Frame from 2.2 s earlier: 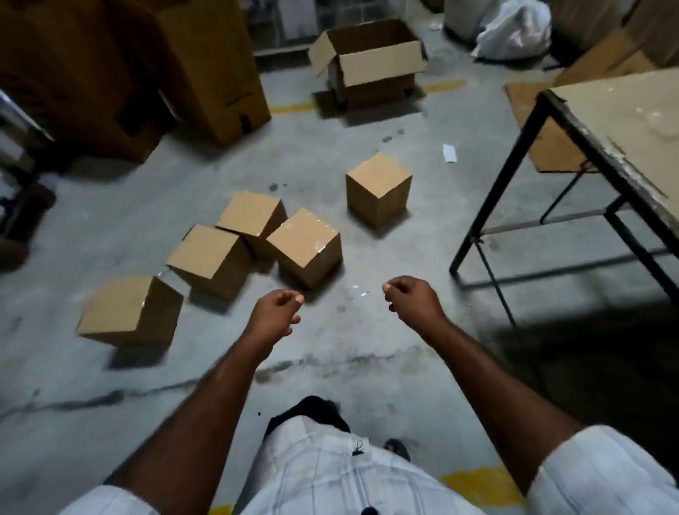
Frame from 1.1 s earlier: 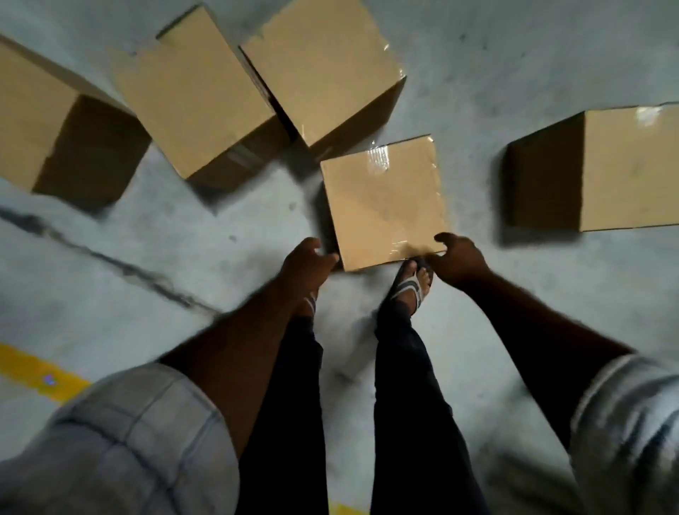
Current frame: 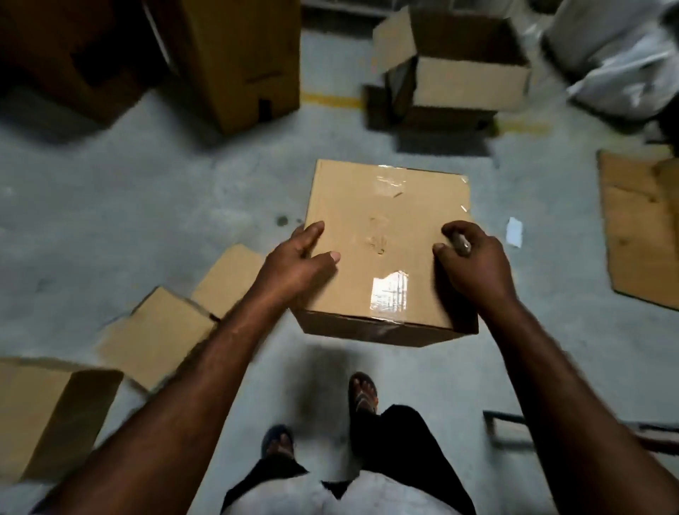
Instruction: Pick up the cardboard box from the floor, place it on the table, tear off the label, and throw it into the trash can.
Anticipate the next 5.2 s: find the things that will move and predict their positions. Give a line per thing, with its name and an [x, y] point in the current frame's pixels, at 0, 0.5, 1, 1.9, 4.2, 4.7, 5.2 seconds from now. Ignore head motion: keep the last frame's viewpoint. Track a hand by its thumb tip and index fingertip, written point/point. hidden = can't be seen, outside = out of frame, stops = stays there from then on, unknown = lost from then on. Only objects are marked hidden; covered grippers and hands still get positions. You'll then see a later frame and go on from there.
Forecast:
small taped cardboard box: [386, 253] outside hidden hidden hidden hidden hidden
left hand: [342, 254]/[324, 222] outside unknown

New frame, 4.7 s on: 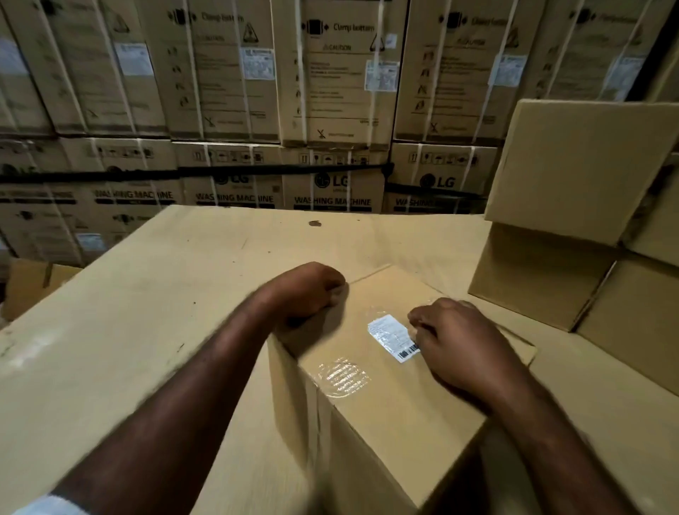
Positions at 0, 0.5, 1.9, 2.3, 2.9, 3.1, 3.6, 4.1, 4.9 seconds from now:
small taped cardboard box: [393, 388] [412, 390] [413, 396] [414, 397] [405, 403] [403, 404] [404, 400] [400, 398] [399, 397]
white barcode label: [394, 338] [394, 338] [379, 342] [378, 345] [374, 354] [371, 356] [373, 358] [402, 356] [424, 358]
left hand: [332, 299]/[340, 298] [362, 283]/[361, 280] [356, 285]/[361, 283] [352, 287]/[360, 281] [329, 287]/[349, 276] [329, 288]/[348, 276] [335, 281]/[350, 273] [381, 308]/[364, 310] [368, 294]/[369, 304]
right hand: [418, 326]/[416, 328] [410, 301]/[389, 296] [397, 312]/[382, 311] [391, 313]/[380, 309] [362, 311]/[363, 306] [366, 305]/[364, 307] [373, 304]/[368, 307] [390, 293]/[380, 297] [402, 299]/[389, 291]

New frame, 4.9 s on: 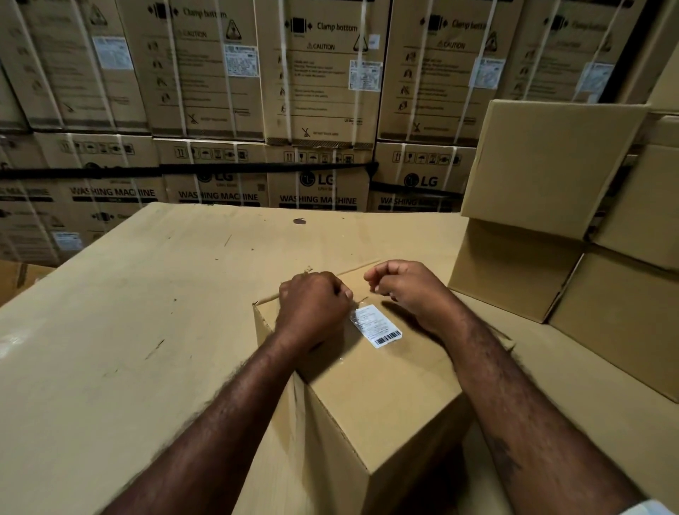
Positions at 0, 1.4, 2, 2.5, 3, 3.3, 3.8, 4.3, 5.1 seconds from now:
small taped cardboard box: [373, 382] [373, 387] [376, 393] [380, 378] [376, 375] [374, 377] [372, 386] [370, 387] [477, 223]
white barcode label: [376, 326] [379, 316] [362, 272] [326, 259] [321, 264] [327, 264] [321, 266] [318, 265] [322, 130]
left hand: [344, 284]/[346, 294] [375, 288]/[369, 296] [341, 254]/[342, 263] [307, 253]/[312, 251] [306, 254]/[307, 255] [313, 257]/[311, 261] [303, 259]/[306, 263] [301, 262]/[304, 261] [305, 141]/[322, 152]
right hand: [377, 288]/[365, 281] [381, 317]/[379, 294] [401, 304]/[398, 284] [366, 359]/[370, 329] [335, 350]/[354, 310] [337, 362]/[364, 322] [374, 383]/[386, 343] [353, 386]/[355, 346] [563, 279]/[653, 223]

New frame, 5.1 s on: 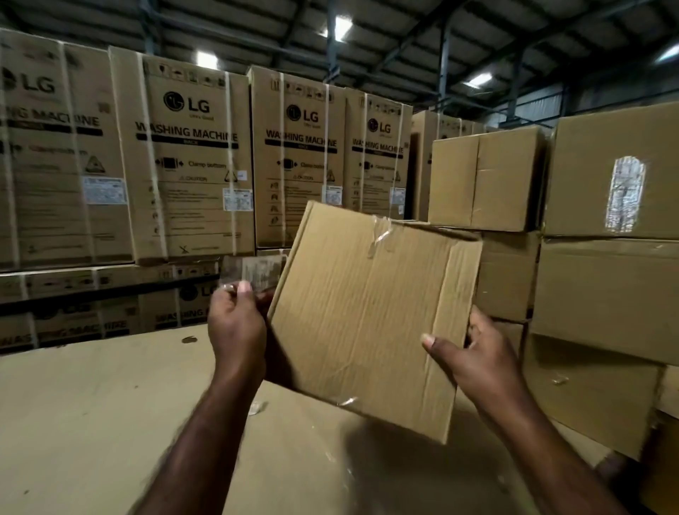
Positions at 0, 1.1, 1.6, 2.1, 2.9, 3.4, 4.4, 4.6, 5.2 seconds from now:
small taped cardboard box: [371, 319] [418, 152] [392, 167] [394, 178] [415, 180] [415, 180] hidden hidden hidden
white barcode label: [253, 272] [339, 130] [327, 151] [329, 166] [414, 223] [536, 367] outside outside outside
left hand: [241, 281]/[253, 286] [339, 141]/[344, 138] [331, 159]/[331, 156] [328, 173]/[329, 171] [404, 218]/[403, 224] [520, 346]/[524, 349] outside outside outside
right hand: [421, 339]/[446, 300] [440, 161]/[457, 145] [410, 176]/[425, 161] [415, 186]/[428, 168] [414, 219]/[414, 217] [543, 361]/[547, 364] outside outside outside

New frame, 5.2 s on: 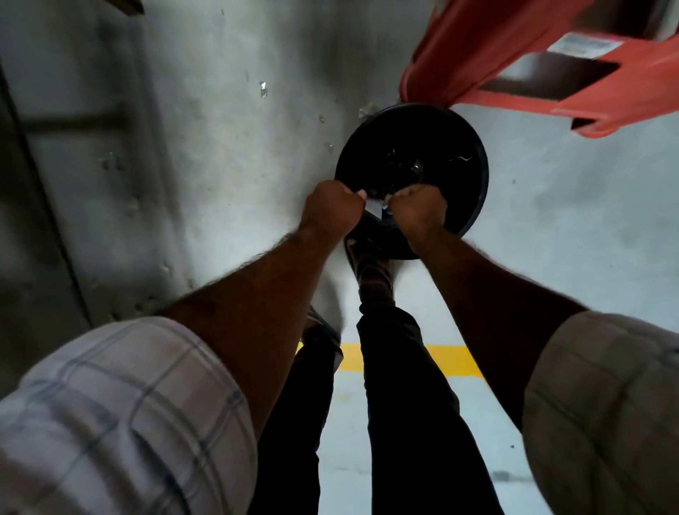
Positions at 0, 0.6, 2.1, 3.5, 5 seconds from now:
left hand: [361, 193]/[351, 209] [137, 305]/[116, 364] outside outside outside
right hand: [397, 194]/[395, 200] [221, 163]/[246, 209] outside outside outside

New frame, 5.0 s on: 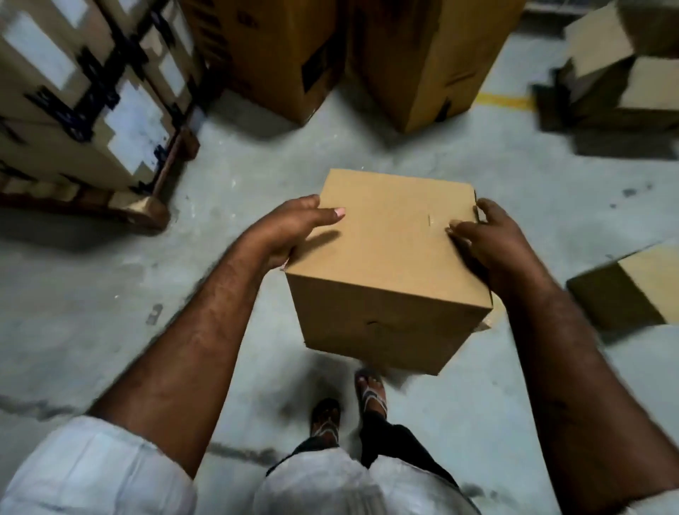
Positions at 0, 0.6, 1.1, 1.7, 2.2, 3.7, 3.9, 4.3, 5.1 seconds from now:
small taped cardboard box: [388, 268] [620, 360] outside hidden hidden hidden hidden hidden hidden
left hand: [339, 220]/[340, 218] [677, 207]/[579, 229] outside unknown
right hand: [451, 225]/[463, 201] outside unknown

